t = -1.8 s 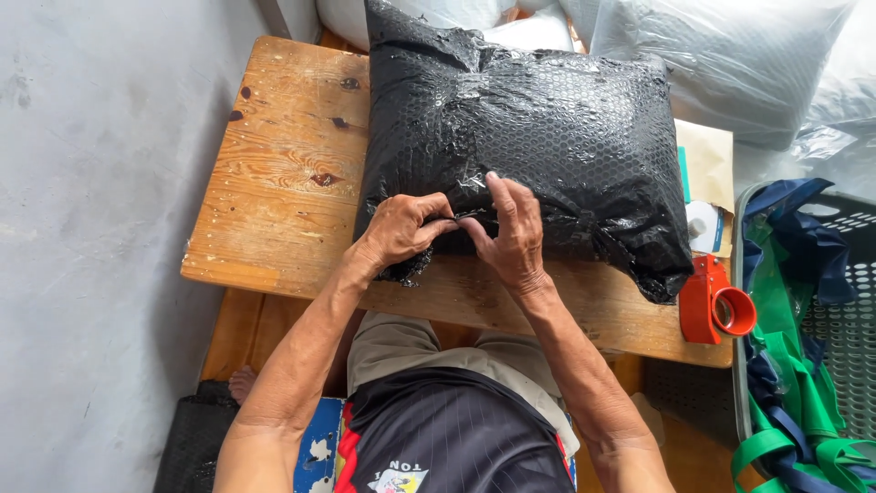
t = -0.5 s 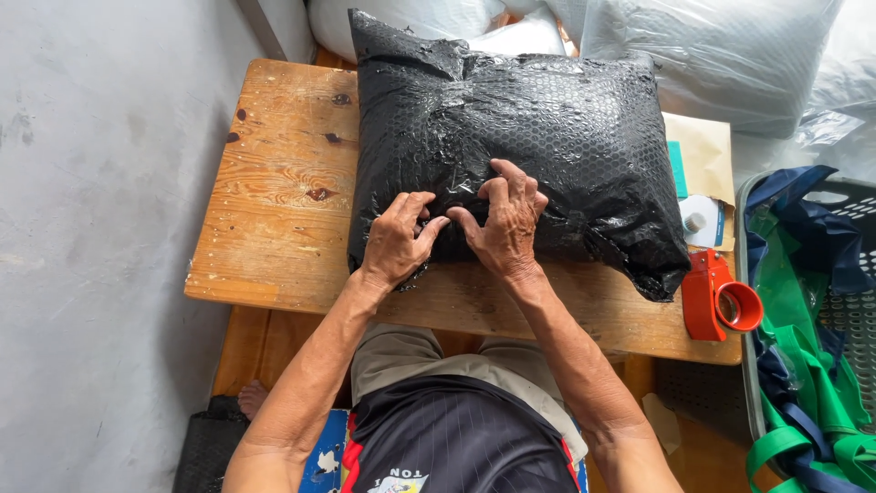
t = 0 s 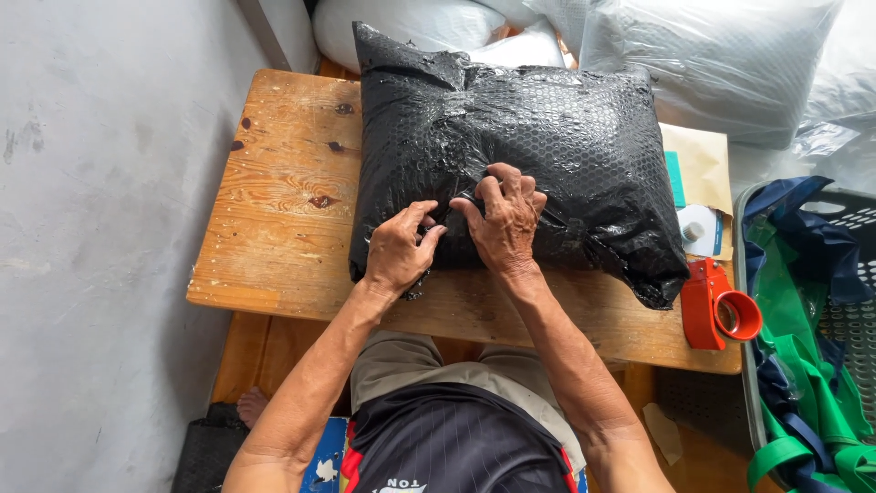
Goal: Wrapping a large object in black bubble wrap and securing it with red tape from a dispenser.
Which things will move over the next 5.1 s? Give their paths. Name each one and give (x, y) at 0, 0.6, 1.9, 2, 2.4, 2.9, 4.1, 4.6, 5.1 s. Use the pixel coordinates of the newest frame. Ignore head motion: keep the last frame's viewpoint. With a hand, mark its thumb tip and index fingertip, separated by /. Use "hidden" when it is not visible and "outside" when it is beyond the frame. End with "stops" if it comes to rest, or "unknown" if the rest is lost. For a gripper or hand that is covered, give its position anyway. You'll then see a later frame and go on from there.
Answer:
left hand: (443, 228)/(437, 205) (450, 218)/(419, 195) (404, 218)/(396, 222) (373, 242)/(364, 243) (365, 277)/(353, 280) (367, 284)/(360, 285) (380, 286)/(373, 280) (382, 289)/(373, 277) (375, 280)/(368, 278)
right hand: (451, 202)/(481, 200) (463, 199)/(481, 198) (460, 206)/(480, 193) (460, 219)/(472, 198) (413, 281)/(436, 281) (384, 284)/(373, 269) (410, 259)/(414, 262) (397, 279)/(403, 275) (391, 266)/(396, 269)

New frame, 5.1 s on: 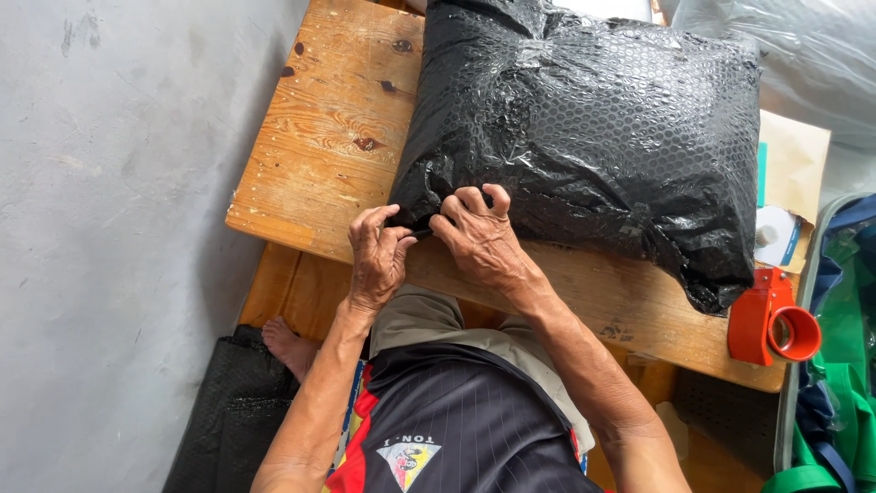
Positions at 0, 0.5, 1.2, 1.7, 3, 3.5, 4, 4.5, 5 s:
left hand: (416, 237)/(408, 234) (406, 219)/(378, 191) (471, 258)/(447, 242) (460, 264)/(454, 263) (493, 239)/(501, 242) (494, 242)/(496, 247) (475, 262)/(484, 237) (462, 281)/(450, 266) (463, 274)/(449, 269)
right hand: (435, 226)/(439, 230) (418, 222)/(434, 207) (599, 190)/(639, 167) (481, 256)/(497, 253) (472, 279)/(488, 274) (469, 284)/(487, 274) (472, 296)/(491, 283) (491, 272)/(477, 276) (480, 275)/(474, 277)

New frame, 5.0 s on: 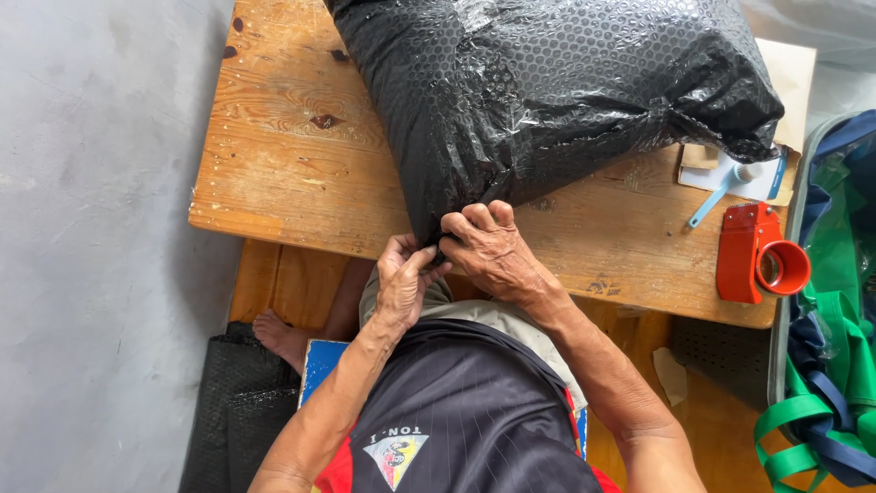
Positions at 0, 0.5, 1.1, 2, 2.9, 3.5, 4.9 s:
black bubble-wrapped package: (550, 85) (552, 85) (517, 97) (485, 101) (551, 103) (525, 71) (538, 70)
left hand: (437, 246)/(423, 243) (439, 256)/(428, 258) (427, 249)/(412, 237) (418, 250)/(405, 242) (428, 251)/(418, 244) (419, 249)/(407, 250) (426, 245)/(409, 223)
right hand: (452, 245)/(446, 248) (425, 253)/(434, 241) (453, 235)/(470, 216) (638, 322)/(624, 317) (496, 296)/(497, 291) (420, 245)/(437, 246) (425, 238)/(414, 206)

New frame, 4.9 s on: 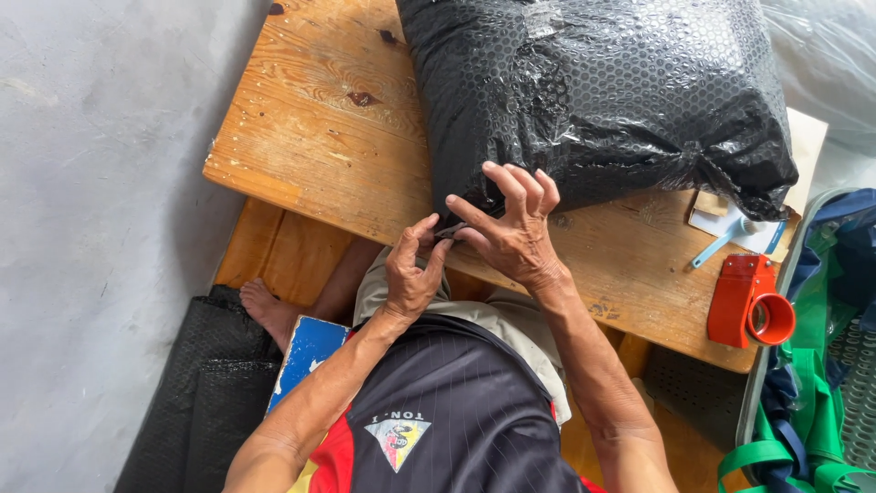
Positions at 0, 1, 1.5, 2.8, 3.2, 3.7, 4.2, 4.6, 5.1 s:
black bubble-wrapped package: (595, 89) (596, 91) (596, 90) (594, 91) (594, 95) (596, 95) (597, 100) (599, 100) (549, 103)
left hand: (449, 239)/(436, 215) (444, 243)/(423, 228) (448, 243)/(442, 224) (442, 224)/(438, 225) (431, 223)/(436, 224) (439, 229)/(424, 217) (455, 236)/(445, 216) (445, 228)/(441, 213) (332, 139)/(330, 123)
right hand: (452, 232)/(449, 199) (444, 219)/(459, 206) (436, 217)/(464, 198) (451, 215)/(452, 210) (442, 226)/(458, 201) (487, 226)/(490, 199) (460, 229)/(463, 211) (474, 225)/(471, 205) (661, 241)/(681, 218)

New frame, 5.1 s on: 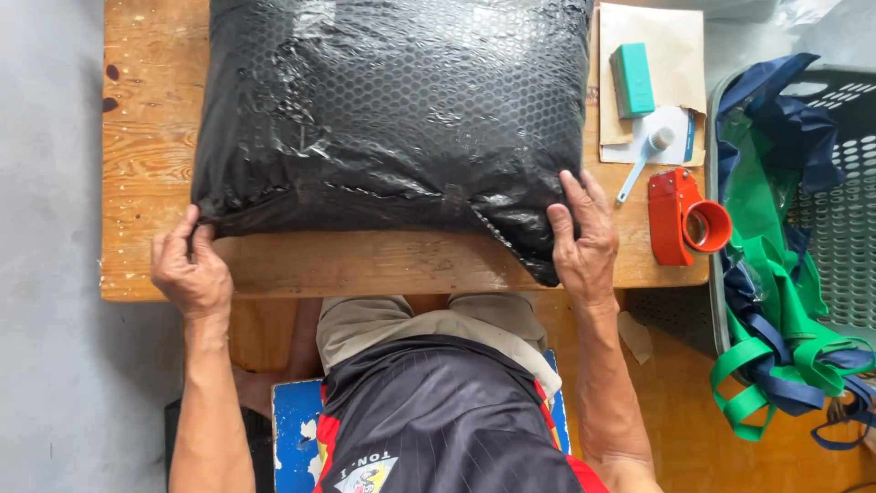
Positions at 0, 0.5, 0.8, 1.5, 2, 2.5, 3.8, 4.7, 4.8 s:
black bubble-wrapped package: (394, 110) (371, 112) (370, 113) (372, 112) (376, 111) (382, 103) (385, 105) (387, 99) (388, 97)
left hand: (201, 222)/(190, 209) (417, 254)/(407, 247) (476, 269)/(468, 266) (480, 253)/(476, 274) (494, 282)/(491, 266) (499, 266)/(496, 262) (510, 257)/(507, 259) (510, 250)/(511, 252) (508, 250)/(507, 255)
right hand: (556, 205)/(566, 175) (482, 244)/(538, 177) (507, 270)/(564, 206) (506, 263)/(561, 198) (527, 276)/(507, 267) (521, 279)/(511, 273) (518, 271)/(520, 268) (512, 259)/(517, 261) (513, 258)/(518, 262)

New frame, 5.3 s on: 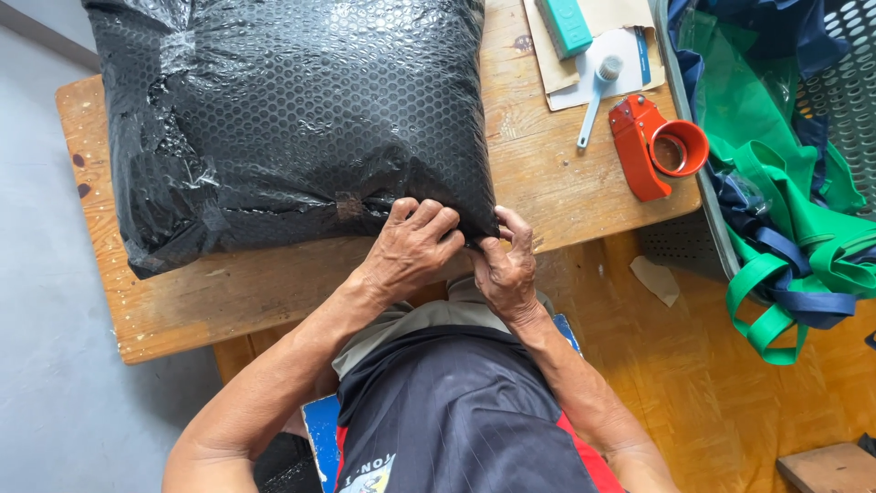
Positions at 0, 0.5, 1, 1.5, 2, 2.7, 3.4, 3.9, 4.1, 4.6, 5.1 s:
left hand: (457, 229)/(450, 241) (460, 228)/(453, 239) (486, 235)/(500, 199) (410, 214)/(404, 217) (404, 217)/(407, 224) (412, 227)/(399, 231) (428, 228)/(441, 192) (466, 222)/(473, 183) (472, 220)/(476, 182) (475, 222)/(493, 214) (521, 257)/(518, 209)
right hand: (464, 242)/(476, 239) (465, 244)/(477, 242) (476, 237)/(482, 240) (468, 234)/(479, 240) (468, 238)/(479, 245) (436, 240)/(445, 236) (459, 245)/(495, 225) (466, 227)/(486, 208) (476, 225)/(489, 209) (484, 231)/(490, 222) (613, 177)/(644, 185)

